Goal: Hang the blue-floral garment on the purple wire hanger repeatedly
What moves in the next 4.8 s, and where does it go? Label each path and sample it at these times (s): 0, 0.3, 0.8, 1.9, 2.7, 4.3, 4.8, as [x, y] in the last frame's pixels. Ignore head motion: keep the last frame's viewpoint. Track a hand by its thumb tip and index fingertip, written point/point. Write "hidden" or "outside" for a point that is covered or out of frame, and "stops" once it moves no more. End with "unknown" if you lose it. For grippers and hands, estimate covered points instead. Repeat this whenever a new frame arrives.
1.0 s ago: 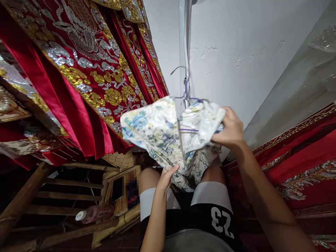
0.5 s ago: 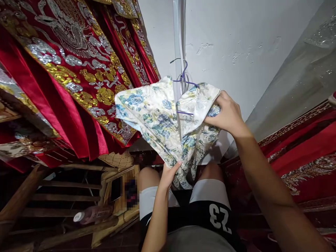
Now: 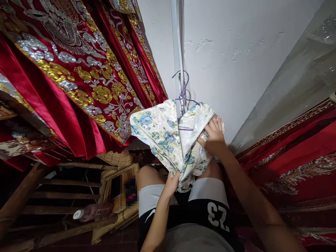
blue-floral garment: [177, 140] [179, 138] [181, 139] [179, 137] [183, 135] [195, 143] [190, 180]
left hand: [182, 171]/[180, 165] [185, 171]/[182, 165] [186, 176]/[188, 170] [184, 176]/[184, 174] [188, 171]/[191, 175] [172, 146]/[173, 150] [208, 168]/[209, 172]
right hand: [196, 137]/[196, 124] [187, 166]/[184, 161] [185, 164]/[188, 173] [187, 163]/[192, 170] [190, 117]/[192, 124] [207, 156]/[211, 165] [190, 154]/[191, 159]

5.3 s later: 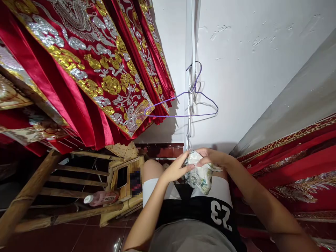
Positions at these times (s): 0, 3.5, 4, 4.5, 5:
blue-floral garment: [200, 174] [192, 137] [210, 122] [198, 129] [206, 129]
purple wire hanger: [190, 102] [196, 98] [203, 75] [195, 86] [208, 84]
left hand: [196, 166]/[197, 156] [142, 107]/[156, 105] [160, 100]/[162, 100] [157, 102]/[157, 103] [168, 99]/[170, 100]
right hand: [194, 165]/[193, 163] [242, 111]/[227, 113] [289, 72]/[270, 77] [253, 89]/[238, 94] [274, 95]/[259, 92]

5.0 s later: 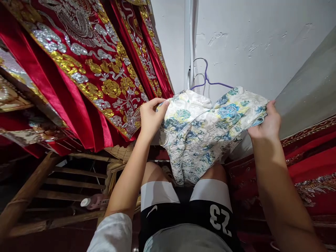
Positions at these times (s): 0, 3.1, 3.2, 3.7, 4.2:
blue-floral garment: [205, 132] [182, 146] [180, 142] [188, 136] [189, 135]
purple wire hanger: [207, 87] [195, 109] [192, 108] [192, 102] [192, 102]
right hand: [271, 99]/[257, 96] [191, 159]/[191, 169] [188, 159]/[190, 169] [189, 164]/[191, 172] [194, 109]/[195, 117]

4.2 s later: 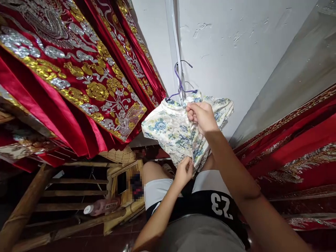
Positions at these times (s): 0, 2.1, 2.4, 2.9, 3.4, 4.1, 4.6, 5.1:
blue-floral garment: [184, 131] [195, 169] [187, 152] [178, 152] [184, 149] [192, 136] [200, 131] [195, 126]
purple wire hanger: [182, 94] [182, 94] [182, 94] [182, 94] [189, 106] [182, 99] [180, 97] [174, 88]
left hand: [193, 162]/[192, 167] [188, 154]/[192, 154] [175, 161]/[164, 167] [149, 155]/[149, 159] [158, 117]/[162, 115] [154, 117]/[157, 118] [154, 104]/[149, 107] [141, 100]/[149, 107]
right hand: [185, 105]/[187, 113] [189, 149]/[193, 160] [195, 134]/[189, 125] [200, 128]/[199, 129] [206, 128]/[211, 130] [228, 103]/[230, 91] unknown

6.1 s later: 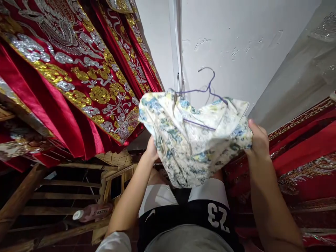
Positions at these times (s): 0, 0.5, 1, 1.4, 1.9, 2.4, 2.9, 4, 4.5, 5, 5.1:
blue-floral garment: [193, 139] [178, 142] [180, 144] [180, 143] [181, 137] [184, 135] [187, 136] [198, 137] [204, 164] [197, 177] [193, 175]
purple wire hanger: [205, 105] [180, 111] [185, 110] [185, 110] [185, 110] [185, 110] [185, 110] [186, 108] [182, 108] stops
left hand: [158, 126]/[168, 128] [163, 156]/[163, 150] [184, 172]/[179, 160] [184, 169]/[180, 161] [186, 172]/[187, 175] [188, 173]/[188, 179] [183, 140]/[184, 132] [168, 146]/[168, 142] [206, 159]/[208, 163] [196, 163]/[194, 144] [191, 160]/[192, 147]

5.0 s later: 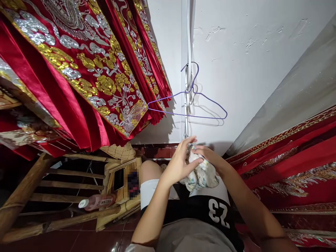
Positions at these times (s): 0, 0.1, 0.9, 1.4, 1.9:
blue-floral garment: [202, 174] [198, 172] [174, 161] [188, 147] [186, 147]
purple wire hanger: [190, 103] [190, 103] [190, 103] [204, 103] [199, 110]
left hand: [202, 160]/[200, 141] [196, 157]/[197, 143] [164, 159]/[158, 164] [154, 126]/[157, 129] [163, 109]/[164, 107]
right hand: [192, 152]/[194, 153] [191, 150]/[192, 152] [193, 126]/[187, 117] [218, 132]/[222, 133] [205, 138]/[209, 138]

